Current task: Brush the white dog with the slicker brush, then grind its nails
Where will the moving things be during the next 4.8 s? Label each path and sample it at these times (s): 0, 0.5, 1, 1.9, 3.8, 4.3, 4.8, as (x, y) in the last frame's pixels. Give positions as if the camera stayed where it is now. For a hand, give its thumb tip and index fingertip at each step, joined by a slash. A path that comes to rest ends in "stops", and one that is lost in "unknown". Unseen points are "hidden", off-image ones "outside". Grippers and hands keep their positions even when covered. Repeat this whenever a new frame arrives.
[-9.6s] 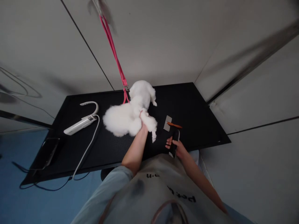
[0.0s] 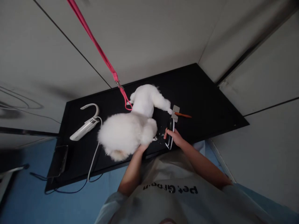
white fluffy dog: (138, 118) (127, 113) (127, 112) (125, 119) (125, 117) stops
white electric nail grinder: (170, 134) (188, 122) (190, 125) (188, 139) (187, 134) (181, 133) (185, 142)
left hand: (143, 129)/(147, 129) (143, 131)/(142, 132) (158, 105)/(163, 106) (154, 123)/(157, 127) (154, 118)/(156, 125) stops
right hand: (167, 130)/(166, 132) (187, 115)/(183, 118) (190, 121)/(186, 122) (180, 140)/(184, 135) (176, 135)/(180, 131) (179, 135)/(179, 132) (175, 142)/(178, 136)

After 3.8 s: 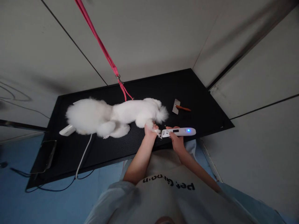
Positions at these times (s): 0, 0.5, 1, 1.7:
white electric nail grinder: (178, 132) (173, 132) (175, 139) (171, 132)
left hand: (148, 117)/(149, 123) (150, 120)/(149, 124) (149, 118)/(150, 123) (153, 125)/(151, 125)
right hand: (168, 133)/(172, 129) (171, 134)/(171, 130) (167, 139)/(169, 134) (167, 134)/(168, 133)

